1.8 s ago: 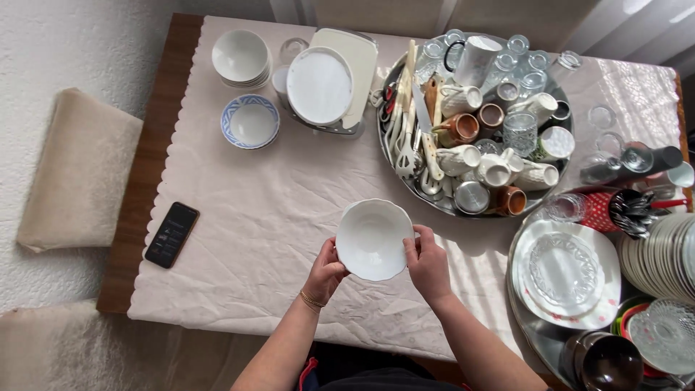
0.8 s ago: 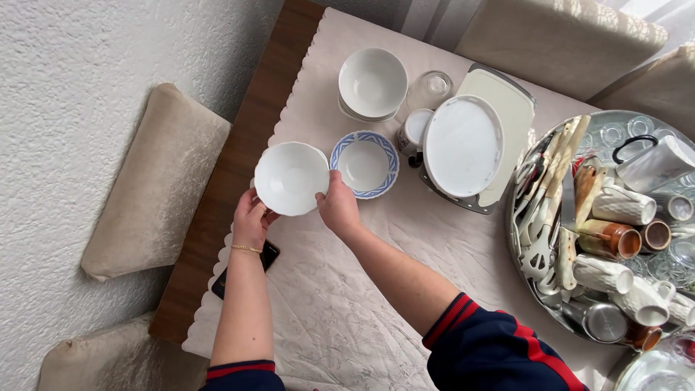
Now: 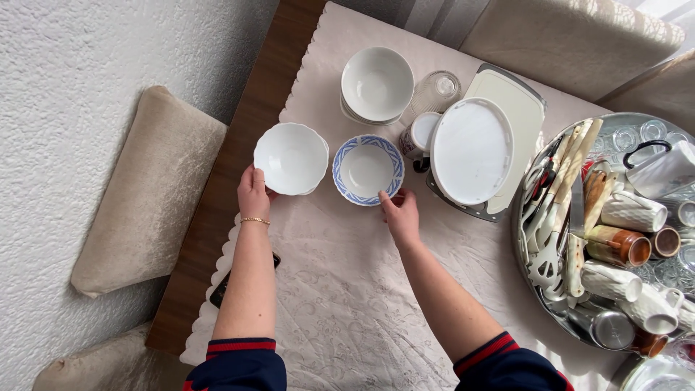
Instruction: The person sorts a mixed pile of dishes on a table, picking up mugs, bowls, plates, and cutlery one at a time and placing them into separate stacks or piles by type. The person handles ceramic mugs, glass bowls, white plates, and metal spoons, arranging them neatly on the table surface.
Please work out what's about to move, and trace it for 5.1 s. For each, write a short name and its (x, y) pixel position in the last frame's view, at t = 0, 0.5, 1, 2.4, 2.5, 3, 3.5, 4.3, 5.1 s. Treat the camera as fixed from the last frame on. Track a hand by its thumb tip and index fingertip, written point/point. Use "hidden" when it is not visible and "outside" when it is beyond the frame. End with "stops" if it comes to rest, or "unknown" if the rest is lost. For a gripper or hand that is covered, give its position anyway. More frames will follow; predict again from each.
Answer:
stack of white scalloped bowls: (291, 159) (298, 156) (302, 173) (331, 175) stops
blue patterned bowl: (368, 169) (365, 184) (305, 153) (299, 155) stops
stack of black bowls: outside outside outside outside outside outside outside outside (454, 365)
left hand: (253, 167)/(257, 162) (255, 165)/(261, 161) (263, 176)/(276, 173) (494, 349)/(494, 351) (515, 367)/(515, 369) outside outside outside (422, 349)/(415, 320)
right hand: (380, 191)/(396, 191) (379, 205)/(382, 201) (322, 173)/(328, 175) outside outside outside outside outside (481, 372)/(476, 345)

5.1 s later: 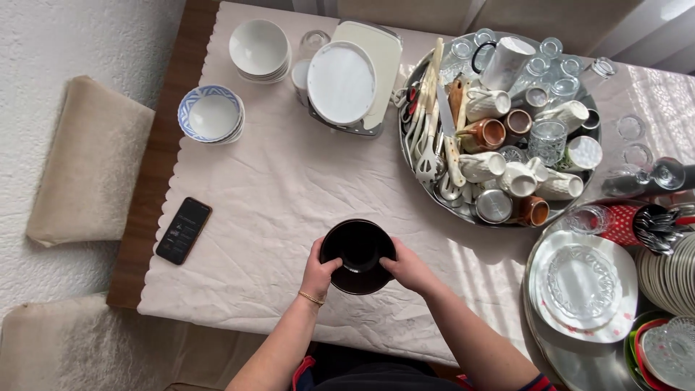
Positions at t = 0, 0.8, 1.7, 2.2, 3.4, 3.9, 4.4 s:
stack of black bowls: (357, 256) (218, 93) (202, 54) (195, 52) stops
textured glass saucer: (673, 350) (673, 350) (673, 350) (673, 350) (673, 350) (673, 350) (694, 344)
left hand: (342, 261)/(333, 238) (222, 120)/(212, 106) (195, 68)/(181, 74) (184, 81)/(185, 78) (452, 278)/(452, 277) (451, 299)/(451, 298) (459, 302)/(457, 300)
right hand: (381, 258)/(381, 242) (371, 233)/(377, 223) (397, 249)/(402, 243) (402, 260)/(402, 254) (609, 352)/(601, 345) (590, 314)/(585, 309) outside

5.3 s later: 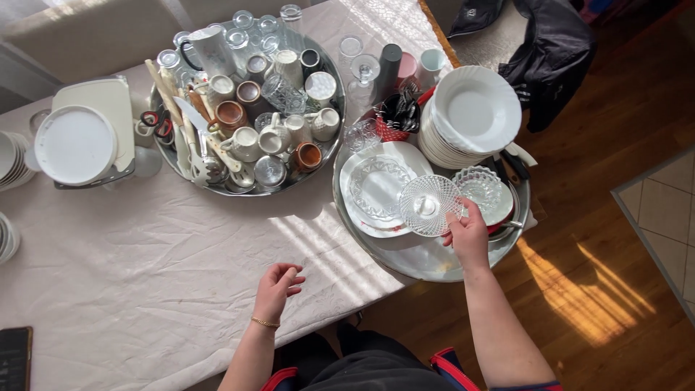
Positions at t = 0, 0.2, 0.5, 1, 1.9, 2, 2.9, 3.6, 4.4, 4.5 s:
textured glass saucer: (430, 205) (353, 243) (279, 277) (99, 292) outside outside outside stops
left hand: (293, 269)/(298, 269) (307, 267)/(310, 263) (265, 291)/(267, 281) (96, 311)/(103, 311) outside outside (51, 267)/(48, 266) (221, 249)/(222, 247) (243, 259)/(245, 258) (246, 258)/(247, 257)
right hand: (449, 214)/(457, 198) (374, 244)/(374, 225) (295, 274)/(288, 254) (224, 285)/(227, 263) (231, 277)/(239, 262) (230, 276)/(237, 260) (296, 259)/(303, 251) (491, 209)/(498, 219) (486, 199)/(500, 188) (486, 199)/(503, 189)

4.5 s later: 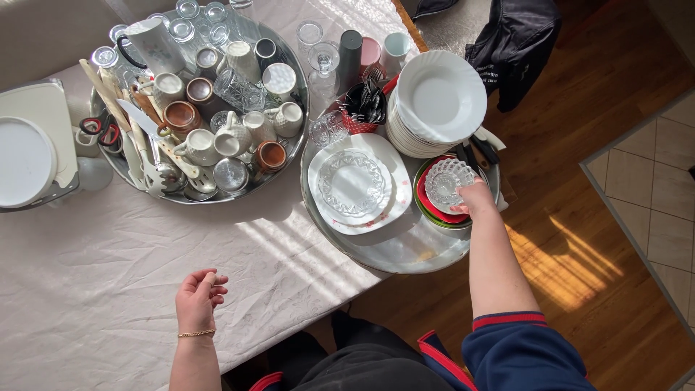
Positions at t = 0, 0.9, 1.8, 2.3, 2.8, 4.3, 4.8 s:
stack of cut-glass bowls: (451, 184) (449, 191) (400, 217) (313, 256) (207, 291) outside outside
left hand: (212, 274)/(214, 273) (234, 264)/(237, 261) (358, 238)/(337, 213) (302, 264)/(283, 242) (205, 301)/(193, 281) outside outside
right hand: (457, 189)/(474, 178) (459, 194)/(470, 178) (406, 220)/(410, 202) (326, 257)/(319, 228) (201, 301)/(200, 257) (92, 290)/(107, 258) (105, 281)/(119, 252)

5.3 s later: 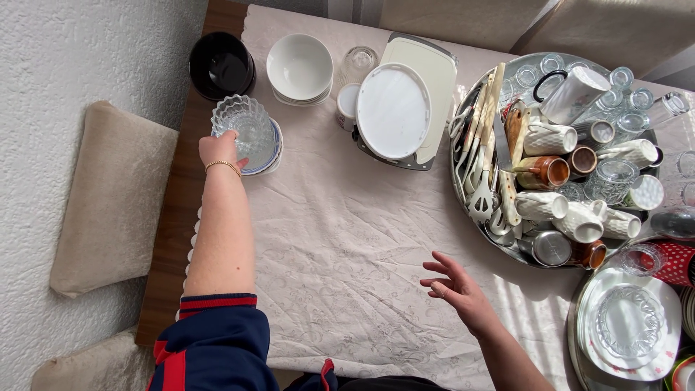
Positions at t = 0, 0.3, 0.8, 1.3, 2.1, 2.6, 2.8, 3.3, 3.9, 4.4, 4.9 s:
cut-glass tumbler: (637, 260) (637, 260) (637, 260) (637, 260) (637, 260) (618, 244) (629, 254) (580, 288) (396, 189) (393, 174) (404, 173)
left hand: (235, 133)/(225, 137) (236, 134)/(215, 141) (330, 233)/(318, 225) (431, 286)/(427, 277) (604, 317)/(592, 281) (592, 257)/(607, 228) (607, 267)/(622, 239) (566, 303)/(551, 272) (407, 191)/(384, 173) (395, 185)/(379, 169) (441, 236)/(429, 228)
right hand: (434, 284)/(433, 254) (441, 291)/(440, 263) (486, 328)/(482, 307) (569, 381)/(565, 362) outside outside outside outside outside/(621, 377) outside outside

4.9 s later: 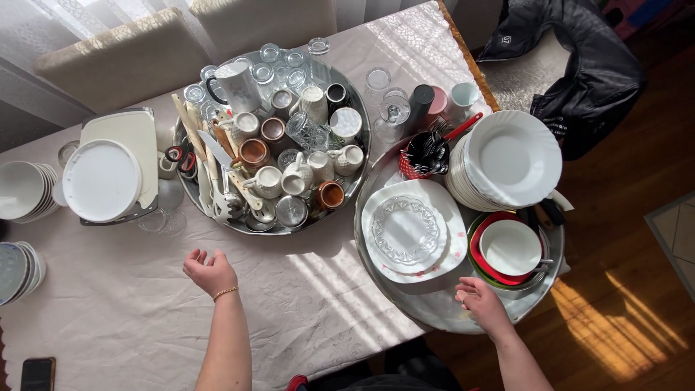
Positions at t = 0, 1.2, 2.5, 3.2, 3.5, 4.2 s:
small white bowl: (510, 248) (496, 252) (436, 269) (432, 282) (424, 286) (359, 307)
stack of red and green bowls: (501, 255) (501, 255) (492, 250) (474, 269) (453, 268) (363, 307)
left hand: (215, 252)/(199, 252) (437, 263)/(435, 260) (423, 278)/(420, 262) (411, 278)/(408, 284) (400, 286)/(397, 293) (318, 323)/(317, 322)
right hand: (461, 293)/(460, 280) (525, 260)/(524, 261) (521, 259)/(526, 259) (495, 272)/(495, 269) (472, 272)/(473, 269) (386, 290)/(386, 288)

